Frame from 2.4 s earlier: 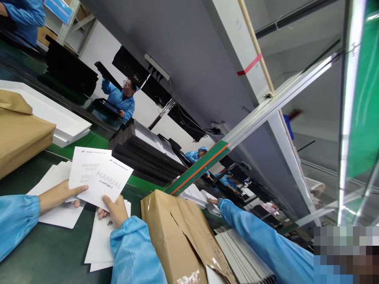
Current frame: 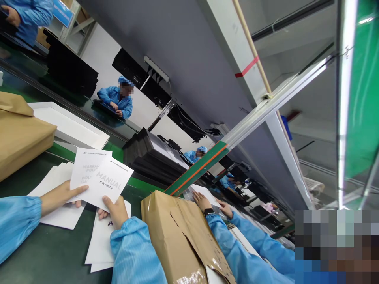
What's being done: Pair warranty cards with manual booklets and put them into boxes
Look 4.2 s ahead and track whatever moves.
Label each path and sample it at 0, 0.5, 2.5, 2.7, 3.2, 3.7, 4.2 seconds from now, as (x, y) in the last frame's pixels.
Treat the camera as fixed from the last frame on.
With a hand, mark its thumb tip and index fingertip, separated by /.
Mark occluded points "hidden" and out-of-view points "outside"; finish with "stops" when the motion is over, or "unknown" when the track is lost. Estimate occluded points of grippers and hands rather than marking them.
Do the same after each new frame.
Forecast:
white warranty card: (88, 171) (89, 171) (72, 128) (74, 132) (74, 132) hidden hidden
white manual booklet: (108, 183) (109, 183) (115, 186) (100, 182) (78, 144) (91, 147) (91, 147)
thin stack of warranty cards: (59, 205) (59, 205) (59, 205) (59, 205) (59, 205) (59, 205) (68, 196)
left hand: (92, 187)/(78, 205) (93, 187)/(79, 204) (80, 132)/(81, 128) (79, 169)/(80, 161) (68, 176)/(70, 166) (59, 170)/(66, 162) (66, 175)/(75, 168)
right hand: (105, 194)/(99, 202) (105, 194)/(99, 202) (119, 184)/(122, 182) (118, 185)/(122, 181) (116, 153)/(119, 153) (115, 164)/(118, 161) (79, 197)/(93, 182)

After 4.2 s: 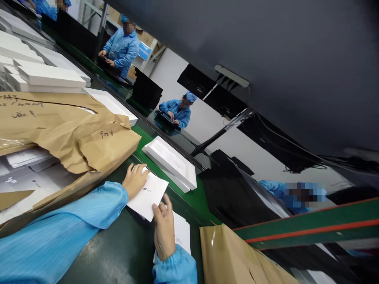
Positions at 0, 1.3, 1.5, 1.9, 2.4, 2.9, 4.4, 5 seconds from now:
white warranty card: (148, 194) (168, 188) (167, 189) (173, 191) (180, 192) (159, 182) (165, 191) (166, 192)
thin stack of warranty cards: (147, 197) (165, 189) (164, 189) (159, 182) (143, 189) (136, 186) stops
thin stack of manual booklets: (179, 235) (179, 235) (179, 235) (179, 235) (179, 235) (179, 235) (176, 254) (198, 257)
left hand: (145, 178)/(150, 173) (158, 177)/(154, 185) (158, 176)/(157, 184) (155, 175)/(153, 183) (141, 173)/(141, 169) (157, 181)/(159, 180) (158, 188)/(158, 185) (158, 188)/(157, 183)
right hand: (156, 203)/(163, 191) (179, 204)/(176, 205) (177, 204)/(174, 207) (180, 206)/(177, 207) (193, 210)/(190, 207) (190, 232)/(192, 223) outside/(157, 276) (168, 271)/(177, 253)

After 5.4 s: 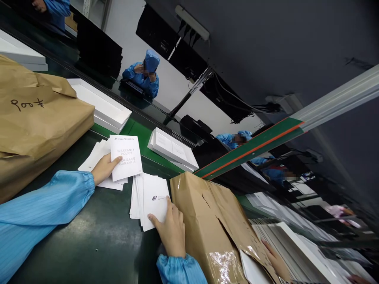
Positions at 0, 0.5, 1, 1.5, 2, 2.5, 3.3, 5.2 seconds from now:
white warranty card: (126, 157) (126, 157) (125, 158) (123, 157) (122, 157) (122, 157) (123, 157) (132, 163)
thin stack of manual booklets: (154, 201) (157, 203) (150, 208) (145, 203) (170, 201) (173, 194) (150, 205) (149, 195)
left hand: (122, 156)/(124, 153) (122, 157)/(124, 155) (123, 158)/(124, 156) (121, 158)/(124, 156) (120, 157)/(124, 156) (121, 157)/(124, 156) (121, 158)/(124, 157) (130, 161)/(133, 153)
right hand: (155, 214)/(168, 197) (171, 209)/(176, 201) (167, 210)/(170, 207) (152, 199)/(170, 185) (185, 189)/(186, 187) (183, 185)/(182, 176) (161, 229)/(158, 221) (172, 181)/(171, 173)

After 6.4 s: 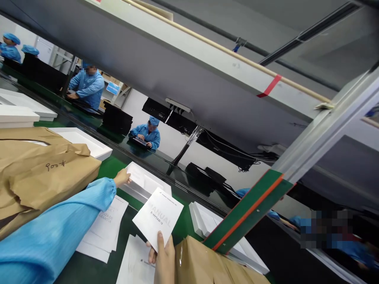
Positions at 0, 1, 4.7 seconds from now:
white manual booklet: (158, 218) (150, 186) (167, 213)
left hand: (133, 174)/(132, 176) (117, 187)/(119, 185) outside/(134, 274)
right hand: (163, 229)/(159, 225) (162, 192)/(166, 194) outside

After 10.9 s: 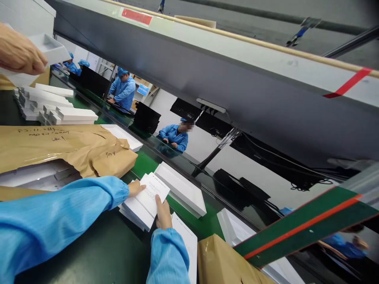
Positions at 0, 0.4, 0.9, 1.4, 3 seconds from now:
thick stack of warranty cards: (145, 201) (147, 201) (144, 199) (133, 195) (133, 195)
right hand: (159, 196)/(158, 192) (158, 201)/(161, 199) (158, 199)/(160, 199) (160, 201)/(161, 202) (161, 195)/(161, 196)

